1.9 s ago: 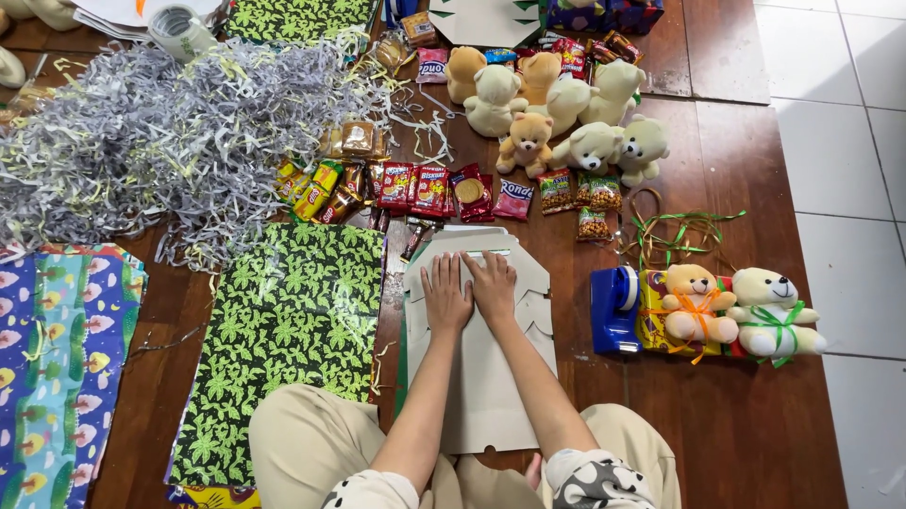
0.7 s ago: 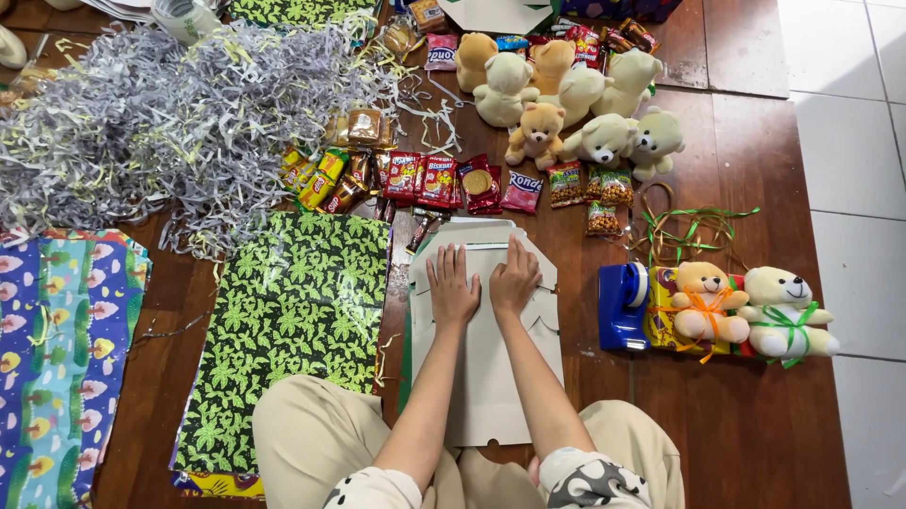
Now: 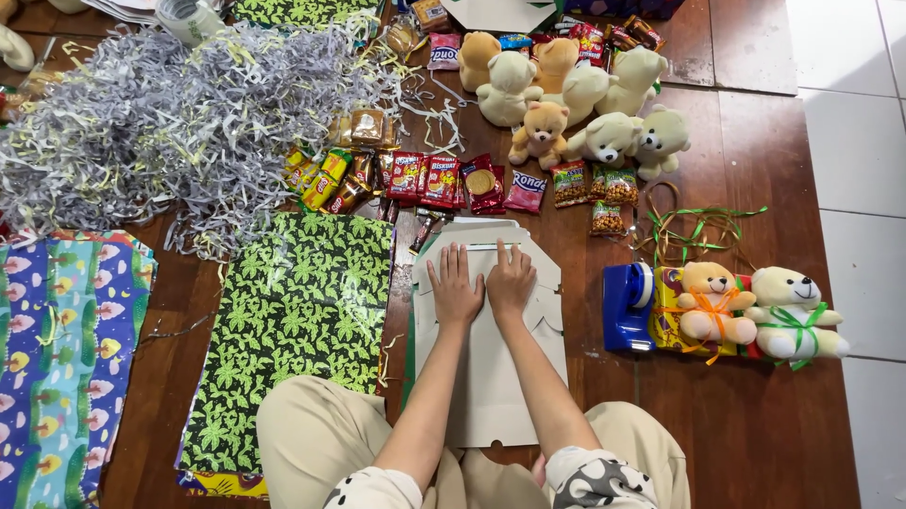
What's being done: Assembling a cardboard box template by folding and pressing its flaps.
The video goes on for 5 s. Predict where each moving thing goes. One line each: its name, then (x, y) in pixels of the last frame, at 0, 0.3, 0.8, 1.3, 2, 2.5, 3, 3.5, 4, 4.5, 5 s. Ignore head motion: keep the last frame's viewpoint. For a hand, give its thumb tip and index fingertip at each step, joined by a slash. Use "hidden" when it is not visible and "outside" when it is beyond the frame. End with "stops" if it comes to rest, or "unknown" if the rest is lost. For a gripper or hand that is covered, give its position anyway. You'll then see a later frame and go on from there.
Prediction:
left hand: (483, 274)/(464, 245) (483, 275)/(465, 246) (483, 275)/(466, 246) (480, 276)/(464, 246) (481, 343)/(468, 311) (479, 381)/(468, 348) (481, 380)/(471, 347) (482, 390)/(474, 359) (456, 379)/(455, 363) (446, 353)/(448, 341) (480, 331)/(477, 302)
right hand: (505, 265)/(499, 240) (496, 263)/(492, 243) (482, 269)/(467, 249) (511, 260)/(502, 243) (496, 255)/(485, 237) (485, 253)/(472, 238) (488, 268)/(485, 253) (497, 258)/(491, 254) (498, 372)/(485, 365) (476, 397)/(471, 377) (471, 399)/(471, 374)

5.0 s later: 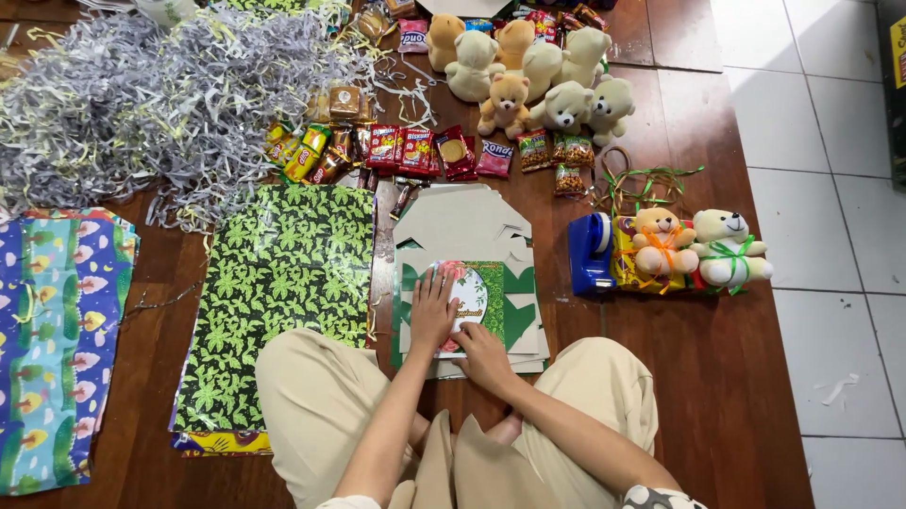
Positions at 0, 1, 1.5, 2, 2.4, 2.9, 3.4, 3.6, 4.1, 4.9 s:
right hand: (454, 361)/(452, 337) (512, 258)/(511, 253) (468, 284)/(487, 254) (458, 289)/(481, 259) (458, 289)/(480, 260) (454, 283)/(458, 261) (450, 279)/(454, 263) (447, 283)/(446, 262) (448, 281)/(451, 264) (463, 275)/(475, 261)

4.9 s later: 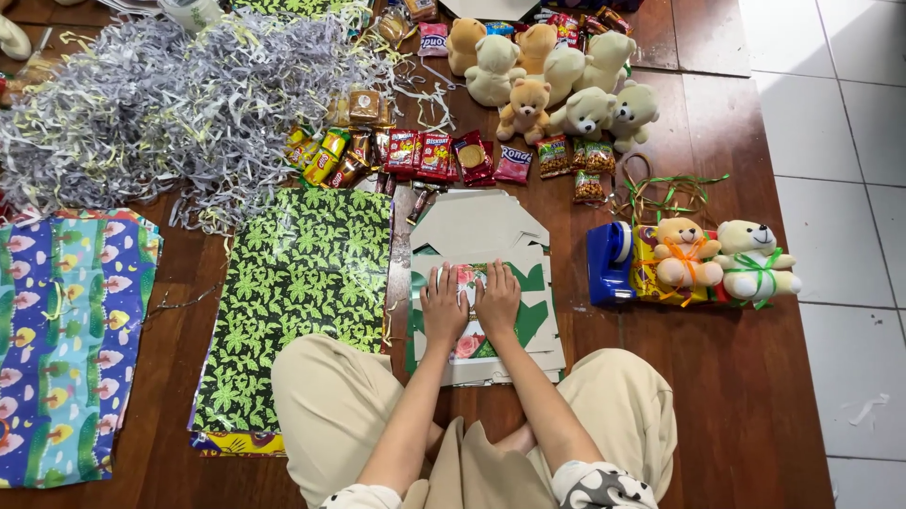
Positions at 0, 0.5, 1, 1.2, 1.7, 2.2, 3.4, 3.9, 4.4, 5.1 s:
left hand: (465, 292)/(456, 267) (464, 289)/(457, 265) (484, 277)/(474, 260) (483, 279)/(471, 262) (469, 293)/(462, 270) (469, 292)/(454, 265) (467, 292)/(453, 266) (466, 292)/(453, 266) (464, 287)/(469, 263) (464, 286)/(462, 262)
right hand: (476, 277)/(488, 263) (479, 278)/(498, 260) (482, 277)/(497, 260) (482, 278)/(498, 260) (484, 279)/(498, 260) stops

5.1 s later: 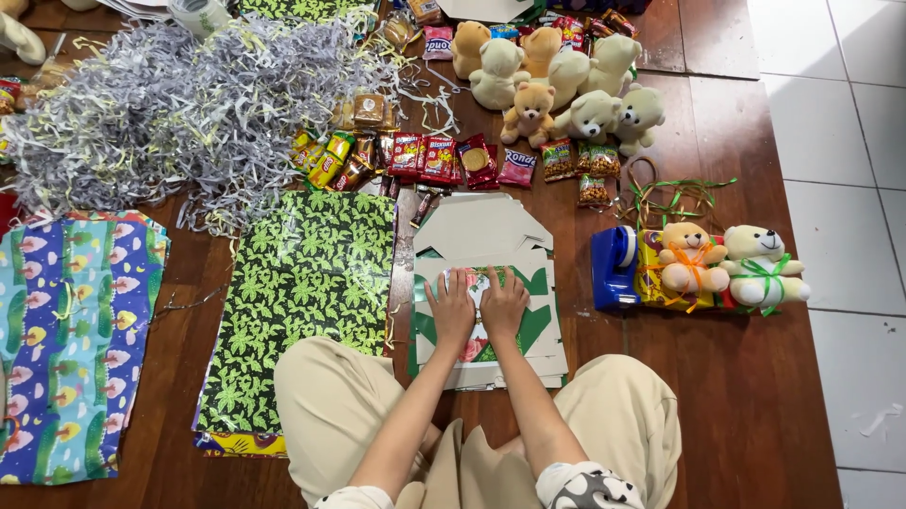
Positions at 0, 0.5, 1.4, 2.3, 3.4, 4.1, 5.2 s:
cardboard box template with green floral print: (484, 317) (485, 318) (486, 317) (486, 309) (485, 315) (481, 278) (484, 294)
left hand: (467, 292)/(464, 268) (481, 343)/(474, 313) (469, 342)/(461, 313) (464, 341)/(457, 321) (491, 362)/(485, 335) stops
right hand: (493, 287)/(490, 265) (493, 288)/(490, 267) (507, 323)/(511, 289) (506, 370)/(497, 304) (521, 310)/(504, 300) (503, 210)/(498, 205) (495, 298)/(483, 282)

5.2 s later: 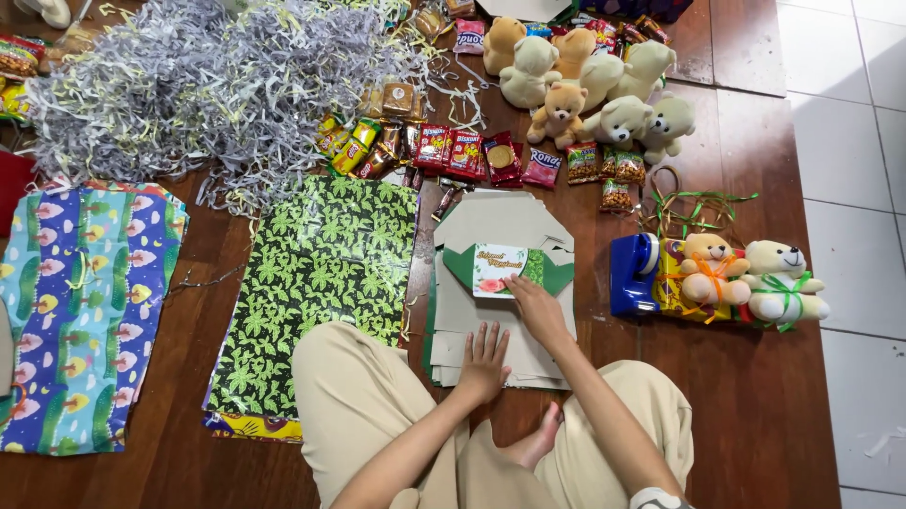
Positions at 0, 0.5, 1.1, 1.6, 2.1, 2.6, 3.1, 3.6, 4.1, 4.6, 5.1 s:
left hand: (509, 366)/(505, 333) (508, 366)/(504, 331) (490, 309)/(478, 280) (495, 314)/(502, 291) (497, 314)/(500, 290) (496, 315)/(500, 290) (496, 316)/(500, 290) (496, 315)/(500, 290) (495, 315)/(500, 287) (497, 293)/(494, 268) (495, 272)/(488, 251)
right hand: (517, 297)/(506, 281) (505, 305)/(501, 281) (498, 307)/(502, 284) (516, 305)/(520, 276) (522, 281)/(529, 260) (517, 279)/(527, 260) (517, 264)/(526, 250) (519, 263)/(531, 255) (520, 269)/(523, 254) stops

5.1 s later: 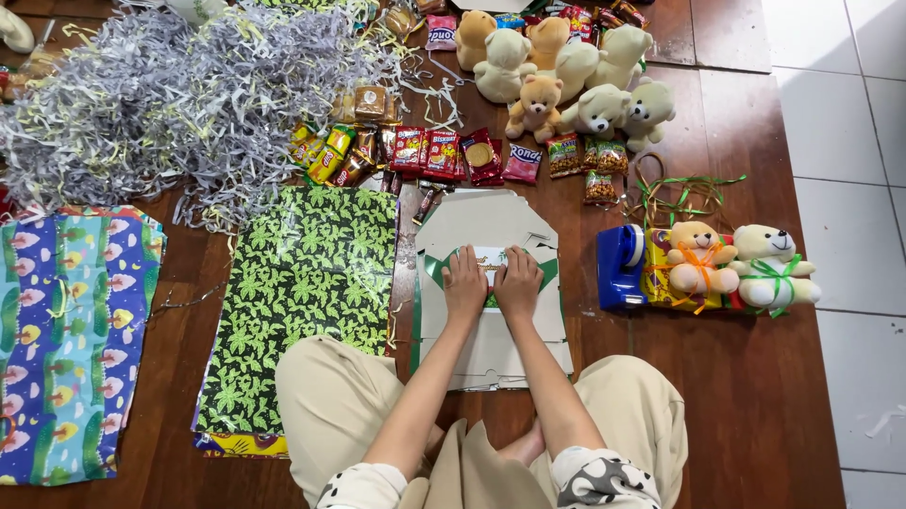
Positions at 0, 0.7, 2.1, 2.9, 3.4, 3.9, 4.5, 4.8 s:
left hand: (481, 267)/(472, 247) (478, 267)/(470, 248) (477, 272)/(482, 251) (495, 274)/(487, 252) (497, 272)/(498, 248) (496, 269)/(478, 248) (475, 274)/(464, 248) (475, 275)/(463, 248)
right hand: (502, 266)/(505, 249) (497, 264)/(494, 250) (499, 260)/(502, 248) (507, 257)/(509, 250) (507, 258)/(509, 250) (499, 263)/(510, 249) (470, 276)/(464, 250) (472, 274)/(473, 248)

